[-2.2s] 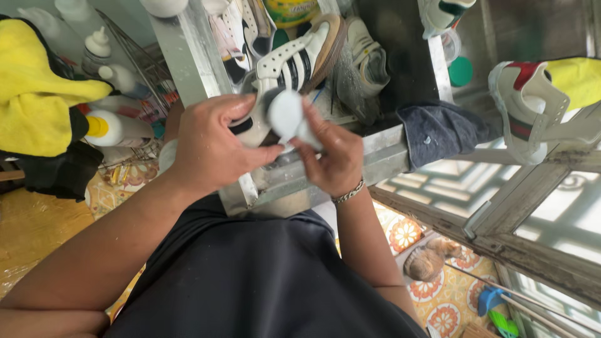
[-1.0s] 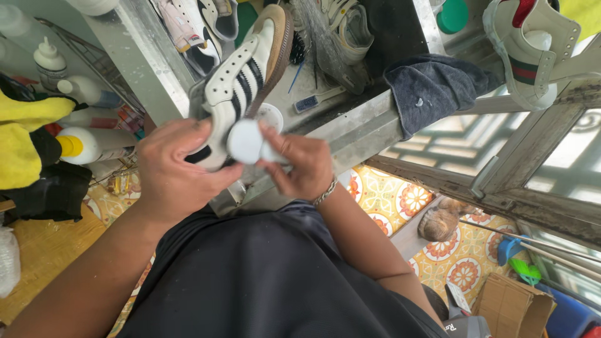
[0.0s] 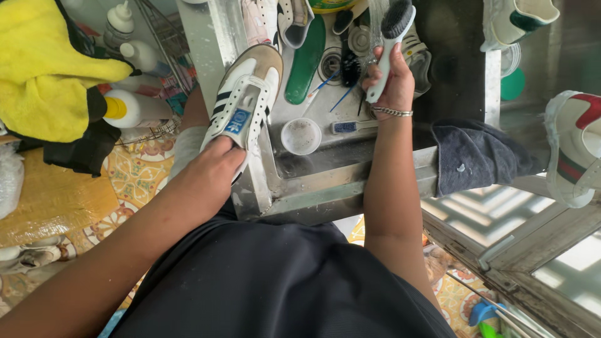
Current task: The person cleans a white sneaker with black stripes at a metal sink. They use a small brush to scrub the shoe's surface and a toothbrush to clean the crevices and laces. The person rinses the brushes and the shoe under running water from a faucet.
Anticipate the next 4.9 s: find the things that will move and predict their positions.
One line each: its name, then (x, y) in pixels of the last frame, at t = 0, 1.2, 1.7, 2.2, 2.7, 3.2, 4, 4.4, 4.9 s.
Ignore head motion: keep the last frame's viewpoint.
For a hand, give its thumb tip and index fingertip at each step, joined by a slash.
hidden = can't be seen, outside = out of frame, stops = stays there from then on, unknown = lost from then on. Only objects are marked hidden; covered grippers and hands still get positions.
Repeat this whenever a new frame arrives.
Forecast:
white sneaker with black stripes: (244, 101) (259, 141) (267, 143) (251, 151) (264, 144) (264, 152) (244, 133) (248, 132) (230, 123)
white scrub brush with black bristles: (392, 39) (375, 84) (358, 69) (288, 112) (260, 157) (274, 109) (327, 63) (368, 60) (367, 42)
left hand: (234, 166)/(241, 161) (253, 194)/(254, 185) (258, 195)/(258, 185) (255, 191)/(256, 178) (264, 191)/(266, 179) (266, 191)/(265, 181) (226, 205)/(252, 166) (232, 183)/(242, 170) (212, 164)/(221, 156)
right hand: (401, 49)/(387, 50) (371, 95)/(385, 89) (362, 75)/(369, 75) (301, 131)/(306, 107) (283, 166)/(281, 143) (275, 135)/(272, 110) (330, 81)/(341, 64) (372, 58)/(364, 60) (377, 33)/(366, 34)

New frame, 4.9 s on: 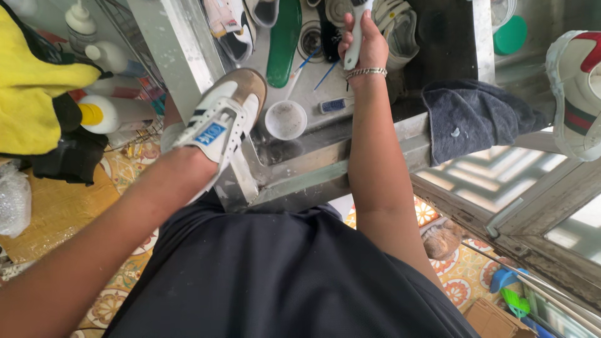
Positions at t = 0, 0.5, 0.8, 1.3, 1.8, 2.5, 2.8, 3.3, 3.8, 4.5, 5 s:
white sneaker with black stripes: (221, 122) (214, 116) (230, 123) (219, 84) (150, 106) (143, 128) (139, 127) (108, 119) (165, 86) (192, 72) (182, 54)
white scrub brush with black bristles: (358, 23) (351, 25) (325, 73) (250, 153) (310, 147) (267, 174) (268, 170) (305, 159) (332, 129) (320, 45) (320, 45)
left hand: (207, 167)/(215, 157) (216, 155)/(226, 139) (225, 156)/(236, 139) (246, 124)/(253, 102) (237, 130)/(237, 106) (244, 134)/(239, 108) (236, 133)/(228, 107) (236, 115)/(226, 84) (186, 108)/(157, 81) (210, 109)/(212, 106) (220, 112)/(204, 109)
right hand: (368, 12)/(357, 15) (351, 37)/(358, 25) (329, 87)/(338, 69) (265, 164)/(274, 133) (313, 161)/(334, 137) (276, 177)/(288, 153) (273, 177)/(286, 151) (304, 166)/(321, 146) (333, 145)/(345, 122) (377, 202)/(383, 196) (323, 307)/(328, 306)

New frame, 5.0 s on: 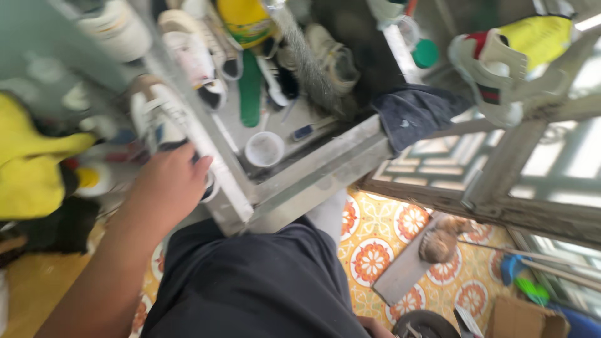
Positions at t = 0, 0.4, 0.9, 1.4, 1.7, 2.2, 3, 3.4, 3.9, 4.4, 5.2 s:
white sneaker with black stripes: (167, 127) (146, 202) (140, 197) (176, 181) stops
small clear measuring cup: hidden outside outside outside outside outside outside outside (290, 6) (238, 104) (224, 220)
left hand: (206, 162)/(193, 163) (194, 232)/(165, 202) (186, 240)/(167, 234) (208, 241)/(186, 218) (234, 248)/(226, 234) (285, 234)/(274, 226) (295, 251)/(280, 242) (303, 270)/(293, 263) (291, 124)/(263, 99) (284, 156)/(246, 138) (262, 221)/(204, 245)
right hand: (345, 318)/(350, 316) (346, 320)/(351, 319) (392, 269)/(399, 263) (390, 197)/(390, 182) (396, 50)/(394, 46) outside (310, 41)/(305, 36) (301, 15)/(290, 24) (322, 63)/(319, 69) (302, 87)/(296, 85) outside

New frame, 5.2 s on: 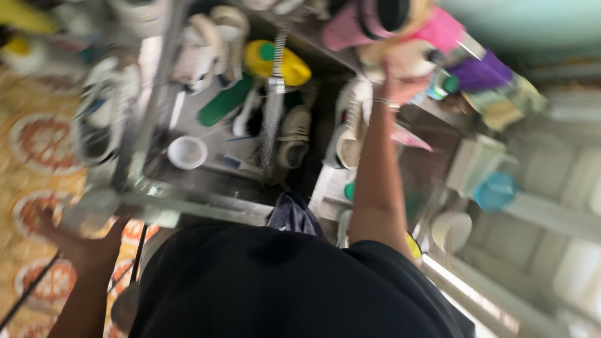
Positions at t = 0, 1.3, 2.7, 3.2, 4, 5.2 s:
small clear measuring cup: (91, 212) (112, 209) stops
cream plastic bottle: (402, 60) outside (115, 271) (131, 259) (138, 269) (380, 119)
black bottle cap: (436, 56) outside outside outside (68, 285) (393, 122)
left hand: (129, 220)/(43, 210) outside/(105, 297) (51, 245)/(47, 233) (64, 243)/(57, 228) (109, 266)/(106, 246) (265, 209)/(271, 195)
right hand: (388, 54)/(435, 62) (145, 310)/(140, 275) (160, 247)/(148, 217) (160, 241)/(156, 219) (145, 273)/(156, 239) (370, 120)/(393, 114)

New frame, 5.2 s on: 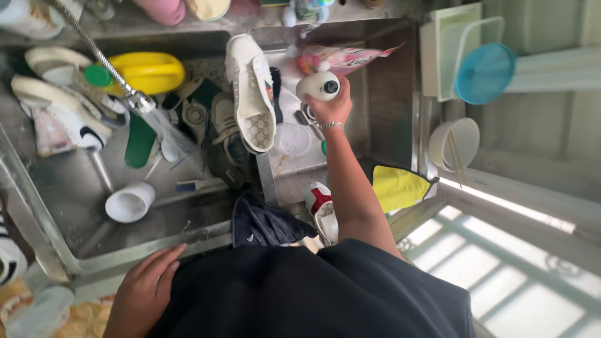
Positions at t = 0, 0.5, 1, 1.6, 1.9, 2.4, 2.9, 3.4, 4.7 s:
small clear measuring cup: (42, 312) (42, 312) (42, 312) (42, 312) (42, 312) (41, 301) (32, 305) (45, 309) (34, 299)
black bottle cap: (331, 87) (321, 99) (326, 91) stops
tall white plastic tub: (28, 14) (28, 14) (28, 14) (44, 92) (112, 274) (101, 280) outside outside (170, 257)
left hand: (177, 264)/(181, 244) (169, 251)/(173, 227) (107, 144)/(83, 117) (77, 128)/(75, 115) (129, 298)/(127, 281) (75, 301)/(1, 304) (57, 311)/outside (68, 313)/(15, 303) (65, 312)/(10, 285)
right hand: (305, 94)/(332, 74) (301, 100)/(334, 92) (350, 121)/(379, 101) (288, 210)/(295, 194) (134, 289)/(131, 206) (115, 288)/(114, 246) (78, 325)/(33, 321) outside (163, 281)/(170, 231)

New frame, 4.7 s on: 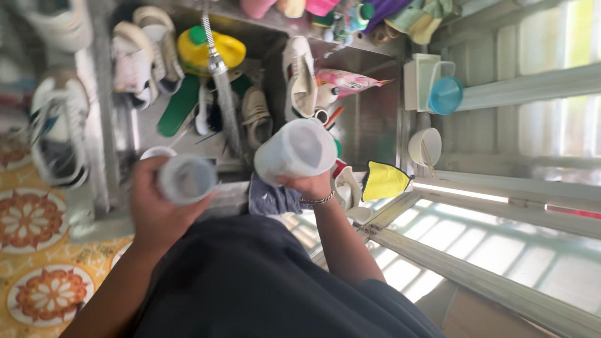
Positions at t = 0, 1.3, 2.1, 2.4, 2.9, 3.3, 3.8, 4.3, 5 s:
small clear measuring cup: (186, 179) (210, 151) (157, 238) (168, 232) (169, 237) (173, 233) (181, 207) (212, 180) (217, 207)
tall white plastic tub: (296, 152) (385, 30) stops
blue-handled paintbrush: hidden hidden hidden hidden hidden hidden (241, 112) (238, 170) (244, 214)
left hand: (212, 192)/(173, 162) (228, 161)/(193, 148) (182, 242)/(139, 245) (194, 237)/(152, 231) (190, 242)/(159, 244) (193, 242)/(154, 239) (208, 213)/(161, 203) (219, 189)/(193, 166) (221, 213)/(199, 192)
right hand: (280, 179)/(294, 134) (249, 115)/(245, 100) (220, 142)/(213, 140) (225, 132)/(227, 130) (239, 107)/(243, 102) (239, 96)/(240, 96) (250, 105)/(248, 103) (244, 170)/(241, 166) (255, 207)/(250, 216)

